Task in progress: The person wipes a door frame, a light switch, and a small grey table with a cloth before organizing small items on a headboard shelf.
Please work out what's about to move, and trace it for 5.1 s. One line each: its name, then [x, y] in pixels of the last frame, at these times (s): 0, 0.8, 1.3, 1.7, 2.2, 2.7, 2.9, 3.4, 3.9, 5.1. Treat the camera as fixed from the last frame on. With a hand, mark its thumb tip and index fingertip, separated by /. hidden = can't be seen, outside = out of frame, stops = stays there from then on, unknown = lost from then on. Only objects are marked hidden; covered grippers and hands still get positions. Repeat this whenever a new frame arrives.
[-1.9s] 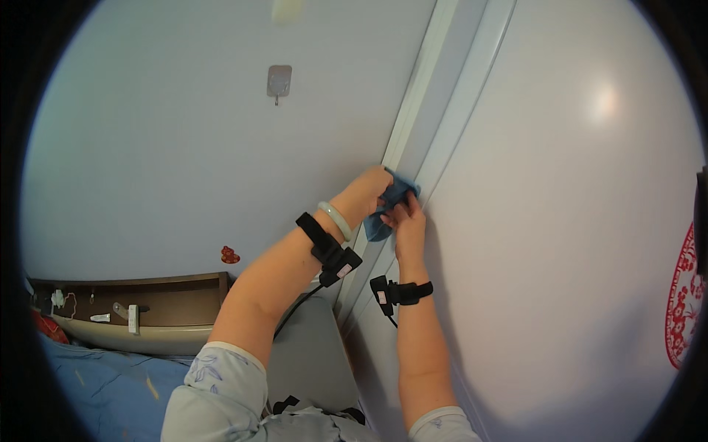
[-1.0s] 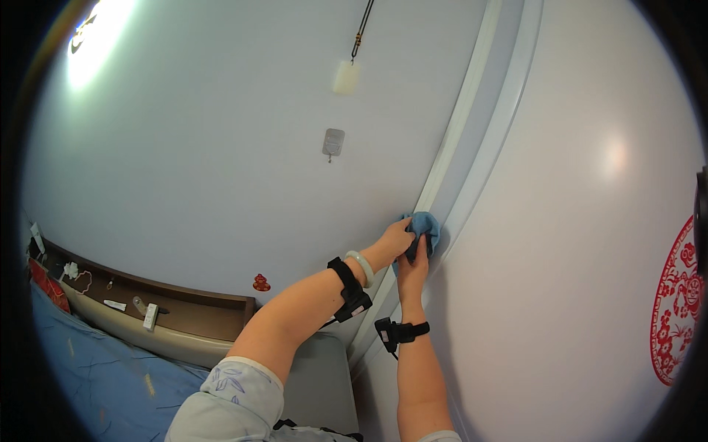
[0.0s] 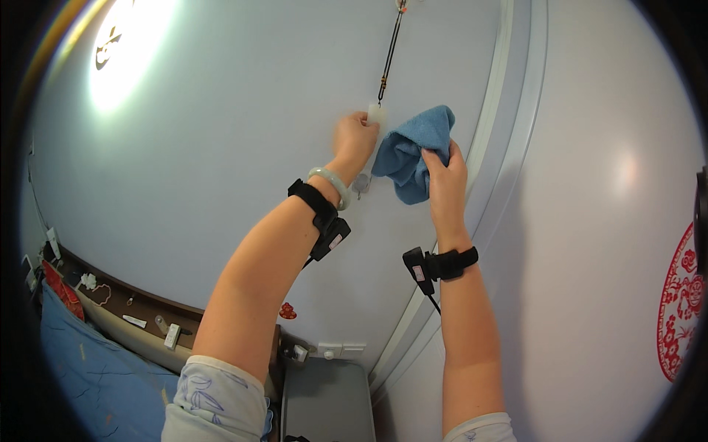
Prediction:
blue cleaning cloth: [413, 151] [422, 135] [407, 155] [406, 193] [381, 193] [377, 199] [381, 203] [382, 225] [352, 307] [292, 324]
white jade pendant on a cord: [376, 115] [402, 123] [400, 120] [397, 123] [395, 121] [395, 121] [395, 121] [395, 121] [395, 121] hidden
left hand: [375, 125]/[366, 121] [406, 140]/[409, 131] [397, 138]/[397, 122] [392, 141]/[390, 130] [359, 175]/[359, 163] [315, 300]/[319, 292] [310, 315]/[314, 308] [302, 327]/[305, 321] [278, 343]/[276, 335] [286, 347]/[272, 330]
right hand: [429, 146]/[434, 137] [423, 133]/[424, 123] [407, 132]/[406, 126] [421, 175]/[412, 172] [390, 207]/[387, 181] [391, 209]/[379, 189] [392, 208]/[384, 186] [394, 210]/[397, 199] [358, 297]/[358, 287] [301, 328]/[293, 318]

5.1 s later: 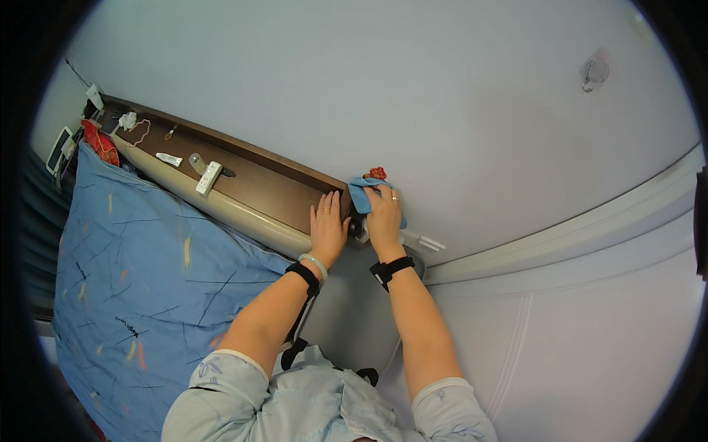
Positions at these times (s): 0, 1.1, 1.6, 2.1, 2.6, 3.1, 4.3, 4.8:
blue cleaning cloth: [366, 194] [363, 233] [362, 227] [379, 233] [395, 243] [373, 234] [378, 263] [384, 268]
left hand: [347, 219]/[337, 192] [333, 211]/[332, 202] [333, 212]/[332, 202] unknown
right hand: [376, 205]/[370, 188] [371, 254]/[360, 238] [358, 254]/[351, 229] [378, 252]/[382, 228] [408, 244]/[415, 230] [373, 242]/[381, 220] [387, 263]/[393, 248] [390, 269]/[396, 254]

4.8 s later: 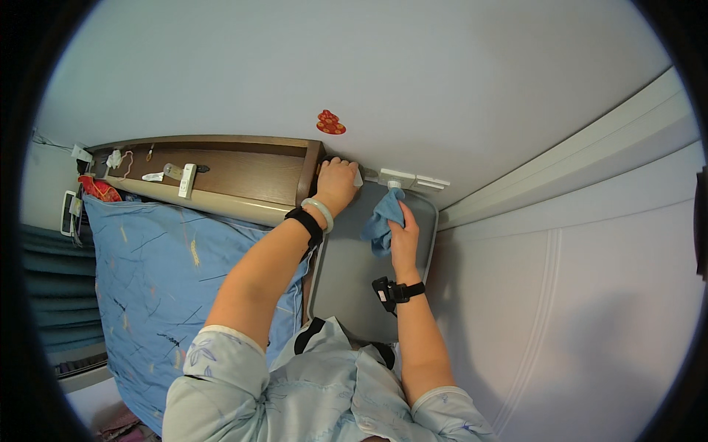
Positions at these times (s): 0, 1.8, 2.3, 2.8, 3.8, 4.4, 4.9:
blue cleaning cloth: [384, 220] [364, 213] [366, 218] [366, 218] [377, 220] [368, 225] [368, 225]
white charger block: [357, 178] [353, 187] [359, 192] [324, 161] [340, 209] [344, 255] [350, 255]
cream-handled hook tool: hidden hidden hidden [356, 209] [356, 209] [359, 200] [369, 187]
left hand: [354, 187]/[353, 170] [341, 206]/[348, 186] [346, 196]/[352, 174] [317, 182]/[315, 151] [322, 232]/[332, 197] [339, 271]/[344, 249] [347, 268]/[352, 249]
right hand: [390, 219]/[396, 201] [371, 214]/[377, 196] [373, 222]/[380, 202] [372, 223]/[378, 204] [374, 240]/[379, 217] [363, 202]/[363, 197] [377, 186]/[377, 182]

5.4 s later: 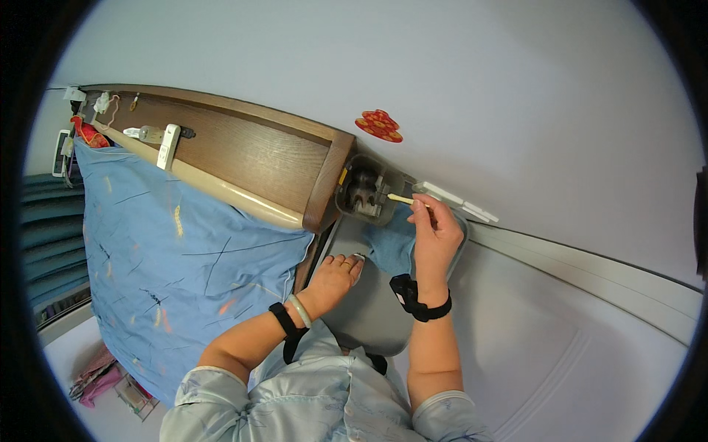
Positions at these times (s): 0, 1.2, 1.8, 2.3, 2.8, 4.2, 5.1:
cream-handled hook tool: [404, 200] [395, 206] [418, 208] [436, 210] [438, 208] [424, 218] [421, 224]
dark animal figurine: [363, 189] hidden hidden hidden [373, 198] [362, 237] [358, 239]
left hand: [349, 278]/[359, 260] [363, 196]/[373, 176] [359, 201]/[364, 186] [357, 192]/[365, 183] [359, 212]/[366, 182] [357, 251]/[373, 212] [354, 252]/[373, 210]
right hand: [416, 203]/[416, 196] [408, 212]/[404, 202] [444, 212]/[434, 206] [465, 213]/[450, 212] [468, 222]/[456, 209] [438, 219]/[433, 211] [438, 231]/[432, 216]

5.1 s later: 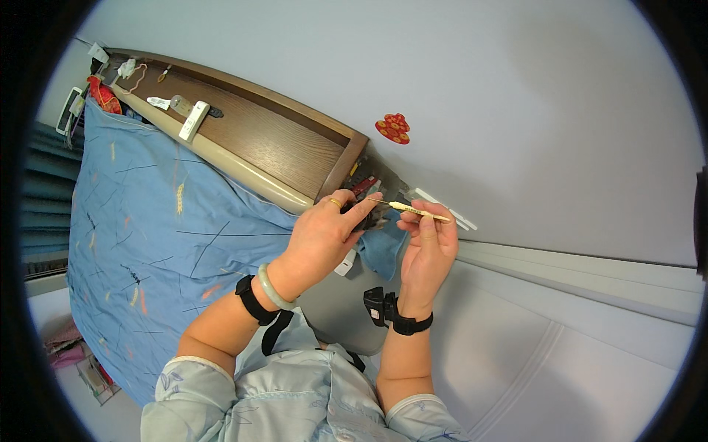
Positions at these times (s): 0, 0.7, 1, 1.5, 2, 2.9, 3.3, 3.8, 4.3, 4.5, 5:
cream-handled hook tool: [416, 211] [407, 215] [410, 214] [410, 209] [415, 211] [393, 201] [382, 208] [390, 197] [393, 194] [393, 191] [394, 199]
dark animal figurine: [363, 218] [363, 215] [363, 216] [363, 216] [350, 217] [328, 220] [325, 210] [332, 209] [333, 211] stops
right hand: [430, 216]/[426, 204] [419, 223]/[415, 217] [421, 220]/[419, 209] [425, 217]/[419, 205] [426, 212]/[424, 197] [401, 209]/[401, 204] [388, 210]/[387, 205] [395, 207]/[395, 201] [397, 208]/[396, 200] [396, 203]/[396, 196] [402, 206]/[401, 202]

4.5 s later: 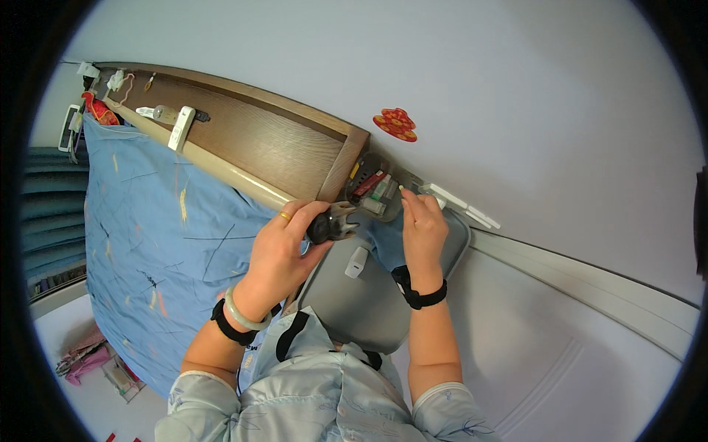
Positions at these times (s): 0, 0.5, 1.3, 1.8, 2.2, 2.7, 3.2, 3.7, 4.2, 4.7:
white charger block: [356, 262] [356, 262] [356, 262] [356, 262] [356, 262] [356, 262] [352, 264] [353, 264] [417, 218] [401, 185]
dark animal figurine: [331, 224] [328, 226] [331, 227] [334, 225] [333, 222] [378, 183] hidden hidden hidden hidden
left hand: [323, 244]/[325, 206] [322, 246]/[322, 208] [324, 244]/[326, 208] [326, 243]/[328, 206] [326, 239]/[328, 204] [357, 195]/[378, 167] [368, 188]/[375, 182] [370, 182]/[374, 176] stops
right hand: [407, 201]/[406, 193] [413, 206]/[412, 200] [412, 199]/[412, 190] [406, 201]/[406, 196] [402, 210]/[406, 197] [406, 222]/[408, 214] [350, 249]/[367, 251] [357, 257]/[367, 251] [425, 218]/[433, 199] [389, 190]/[411, 173]

